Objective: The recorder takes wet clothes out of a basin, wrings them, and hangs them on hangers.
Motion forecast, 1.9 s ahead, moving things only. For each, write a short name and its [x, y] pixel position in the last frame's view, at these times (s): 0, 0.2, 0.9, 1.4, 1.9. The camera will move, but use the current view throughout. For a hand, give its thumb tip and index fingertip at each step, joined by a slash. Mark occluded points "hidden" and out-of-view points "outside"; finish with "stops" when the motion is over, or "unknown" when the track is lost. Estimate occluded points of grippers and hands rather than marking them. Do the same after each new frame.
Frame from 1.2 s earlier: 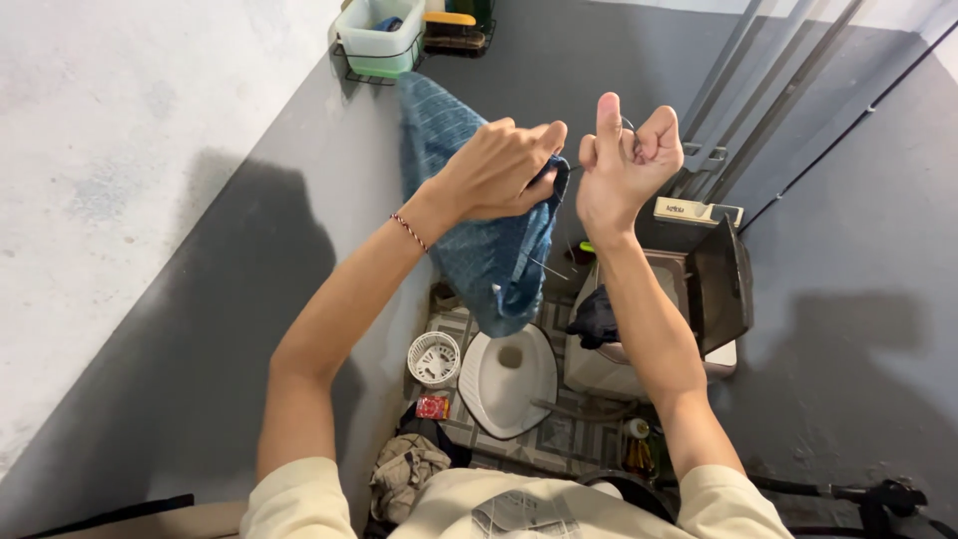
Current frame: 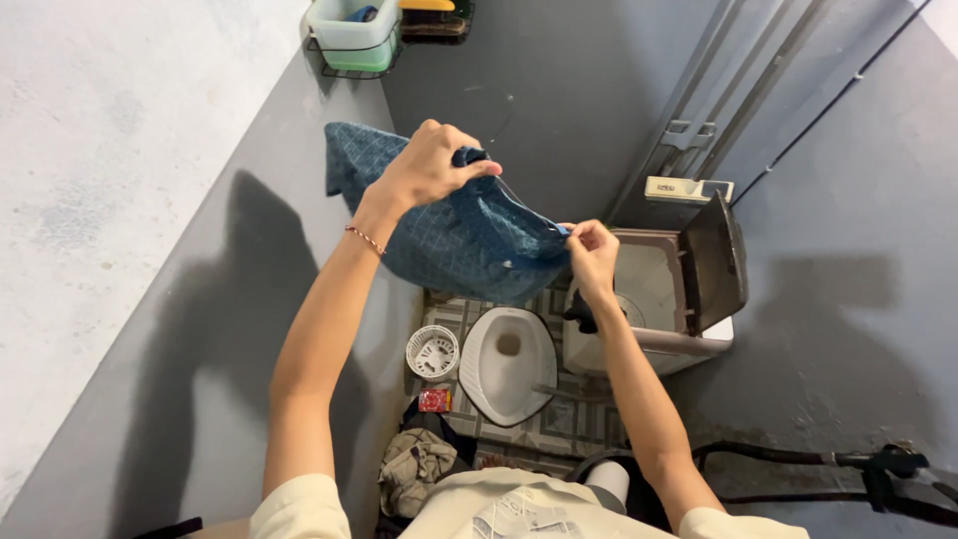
blue patterned shirt: [457, 237] [465, 233] [498, 230] [510, 239] [533, 231]
thin wire hanger: [500, 180] [506, 177] [500, 162] [517, 160] [538, 178]
left hand: [502, 172]/[488, 162] [505, 175]/[489, 166] [508, 179]/[495, 172] [524, 189]/[518, 178] [552, 196]/[532, 189]
right hand: [568, 236]/[570, 233] [592, 219]/[597, 215] [634, 196]/[639, 195] [636, 197]/[647, 196] [674, 149]/[689, 163]

